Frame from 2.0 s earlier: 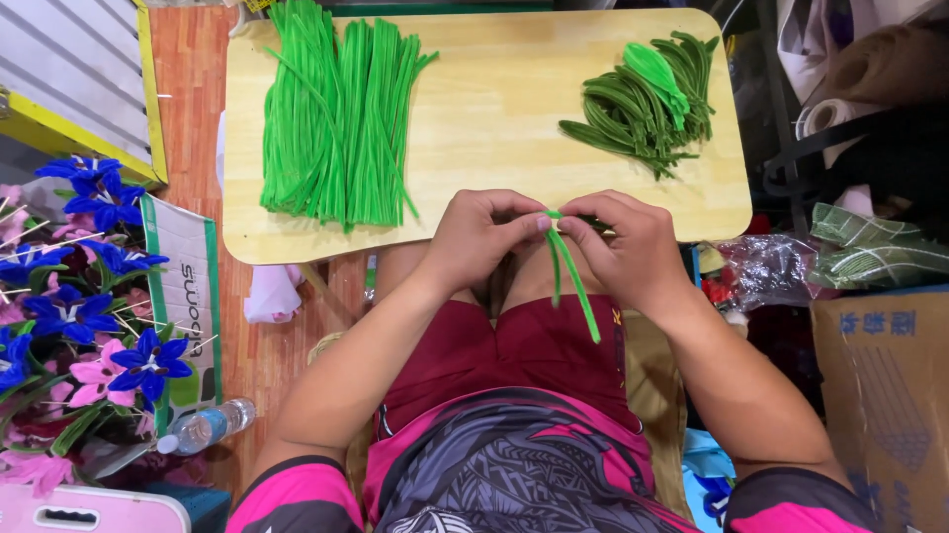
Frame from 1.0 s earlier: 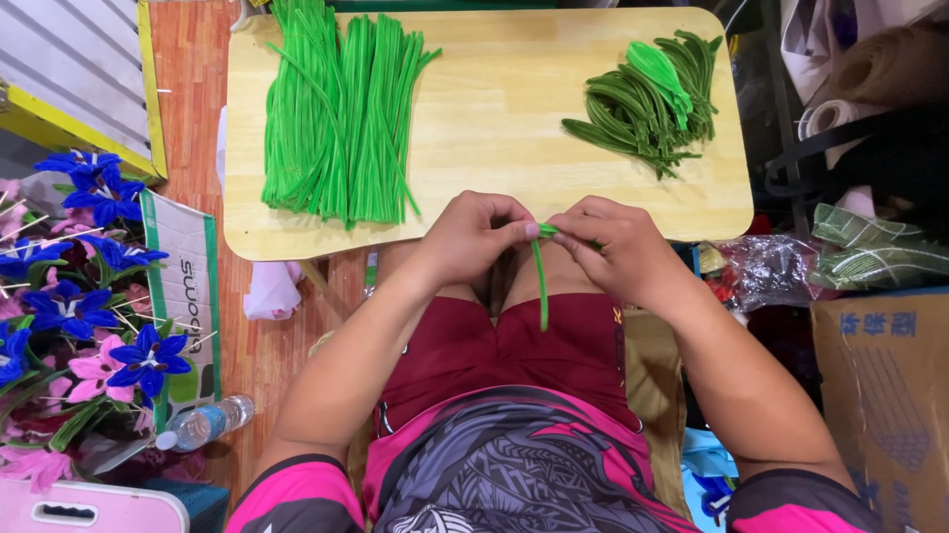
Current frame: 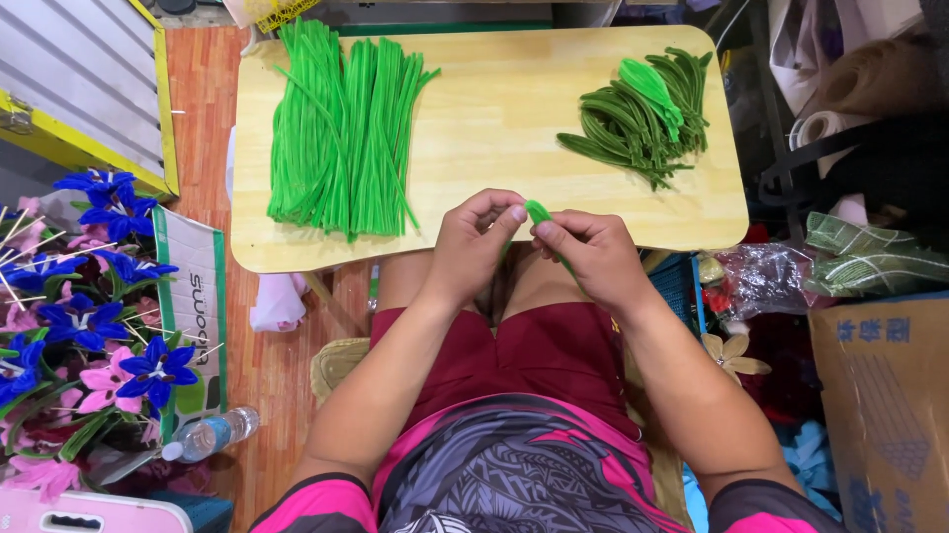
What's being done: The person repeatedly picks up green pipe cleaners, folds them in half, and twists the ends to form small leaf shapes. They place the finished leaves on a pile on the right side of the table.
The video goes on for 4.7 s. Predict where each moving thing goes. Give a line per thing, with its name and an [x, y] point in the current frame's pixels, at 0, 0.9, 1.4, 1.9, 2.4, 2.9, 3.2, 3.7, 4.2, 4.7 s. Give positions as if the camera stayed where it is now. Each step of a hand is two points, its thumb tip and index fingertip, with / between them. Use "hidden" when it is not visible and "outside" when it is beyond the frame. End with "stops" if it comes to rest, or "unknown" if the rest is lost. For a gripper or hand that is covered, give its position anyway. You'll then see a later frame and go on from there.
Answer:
green pipe cleaner leaf: [547, 228] [535, 232] [535, 250] [551, 241] [548, 274] [549, 236] [539, 226] [537, 217] [528, 204] [519, 193]
left hand: [524, 208]/[526, 199] [526, 202]/[531, 201] [515, 195]/[517, 200] [516, 219]/[526, 198] [519, 241]/[522, 235] [508, 211]/[515, 213] [494, 202]/[498, 201] [475, 193]/[478, 183] [474, 175]/[457, 148] [539, 264]/[570, 200]
right hand: [541, 226]/[531, 230] [536, 222]/[521, 219] [521, 217]/[514, 225] [550, 241]/[540, 247] [536, 254]/[527, 259] [559, 244]/[547, 235] [569, 246]/[559, 241] [580, 240]/[575, 234] [571, 234]/[567, 229] [569, 226]/[564, 219]

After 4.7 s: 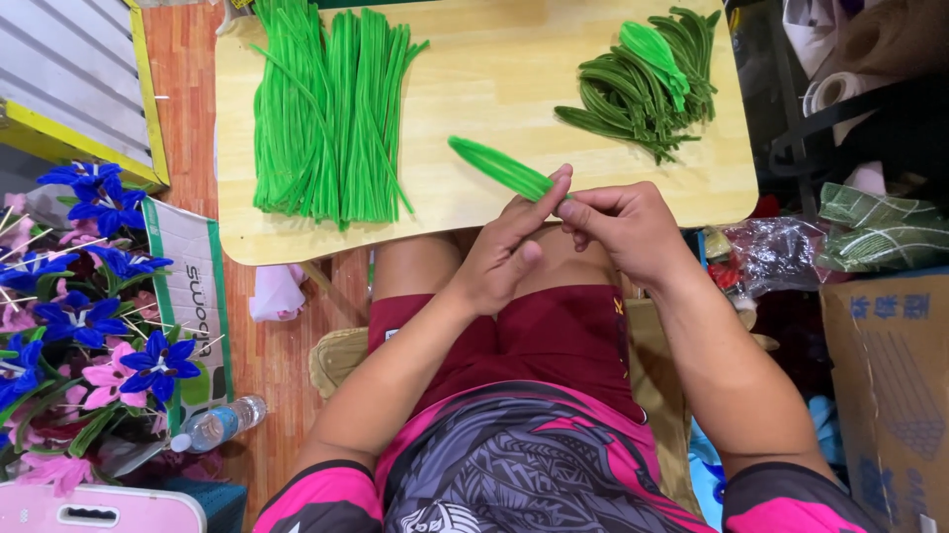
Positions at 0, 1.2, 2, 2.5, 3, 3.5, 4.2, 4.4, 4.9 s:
green pipe cleaner leaf: [512, 173] [505, 182] [500, 203] [505, 195] [500, 202] [487, 198] [498, 194] stops
left hand: [534, 250]/[566, 179] [560, 230]/[565, 222] [531, 208]/[518, 212] [540, 197]/[536, 212] [538, 215]/[531, 223] [522, 187]/[516, 197] [525, 194]/[523, 206] stops
right hand: [566, 206]/[561, 199] [560, 191]/[563, 191] [558, 210]/[559, 206] [541, 202]/[539, 201] [550, 193]/[555, 202] [533, 194]/[541, 189] [533, 201]/[533, 190] [543, 207]/[537, 222] [541, 202]/[542, 197]

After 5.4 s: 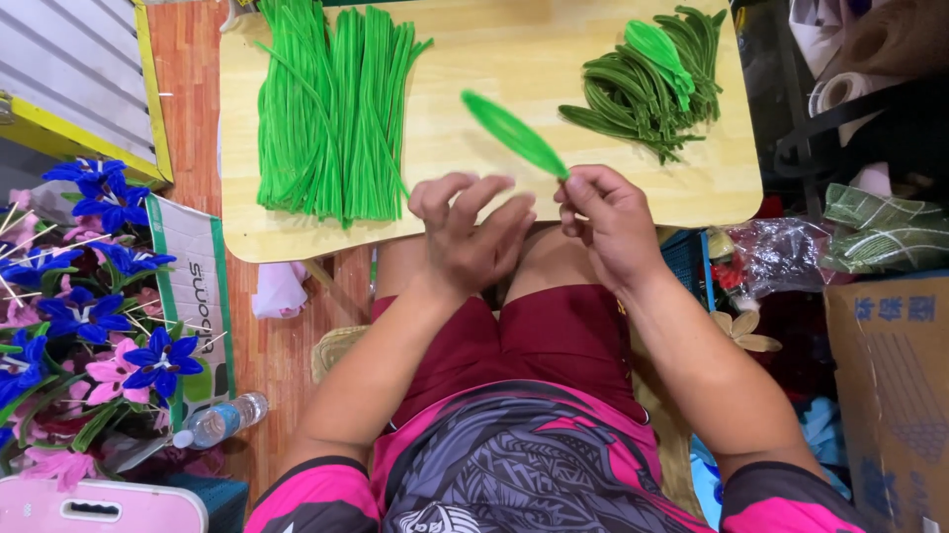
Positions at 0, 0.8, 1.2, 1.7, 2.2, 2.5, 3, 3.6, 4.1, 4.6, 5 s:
green pipe cleaner leaf: [516, 136] [489, 183] [493, 201] [689, 12] [675, 35] stops
green pipe cleaner: [385, 138] [385, 138] [385, 138] [385, 138] [385, 138] [385, 138] [373, 137] [436, 158] [526, 265] [563, 298] [568, 291]
left hand: [530, 221]/[528, 205] [531, 199]/[532, 197] [460, 152]/[457, 136] [459, 171]/[458, 158] [460, 170]/[463, 162] [421, 150]/[421, 140] [369, 147]/[371, 138] [404, 129]/[409, 125] [492, 153]/[518, 162] [565, 205]/[596, 193] [580, 206]/[606, 210]
right hand: [571, 181]/[563, 185] [537, 236]/[545, 261] [532, 248]/[542, 272] [719, 56]/[722, 71] [673, 61]/[705, 53] [488, 158]/[491, 145] [399, 171]/[397, 165] [496, 252]/[488, 232] [611, 261]/[601, 250] [568, 225]/[562, 221] [568, 220]/[570, 211]

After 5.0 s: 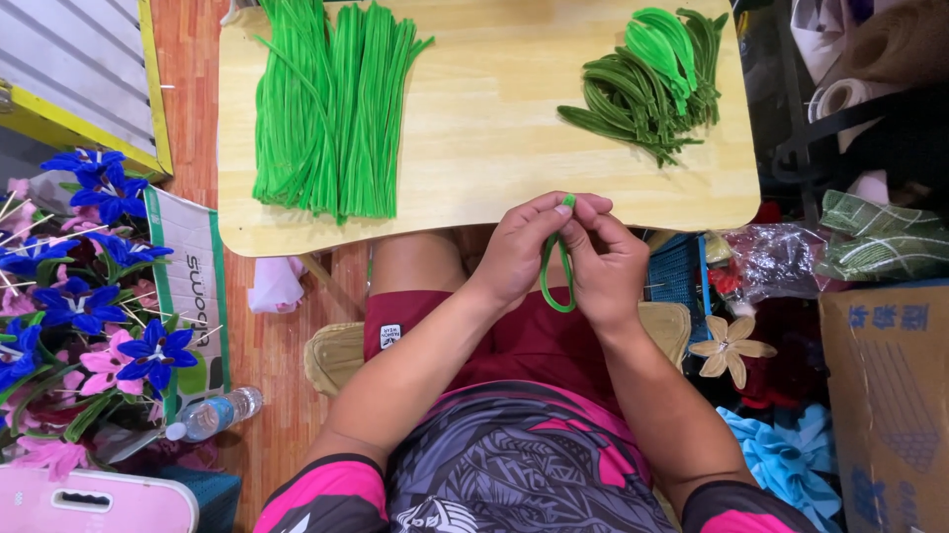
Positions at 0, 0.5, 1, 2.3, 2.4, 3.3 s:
green pipe cleaner: [558, 289] [515, 199] [495, 201] [336, 156] [318, 147] [344, 151]
left hand: [574, 204]/[600, 209] [482, 142]/[493, 147] [465, 144]/[474, 154] [343, 156]/[341, 142] [335, 157]/[325, 136] [365, 157]/[352, 144]
right hand: [562, 218]/[565, 210] [549, 259]/[537, 256] [533, 240]/[509, 247] [398, 158]/[398, 149] [373, 182]/[378, 166] [401, 141]/[391, 131]

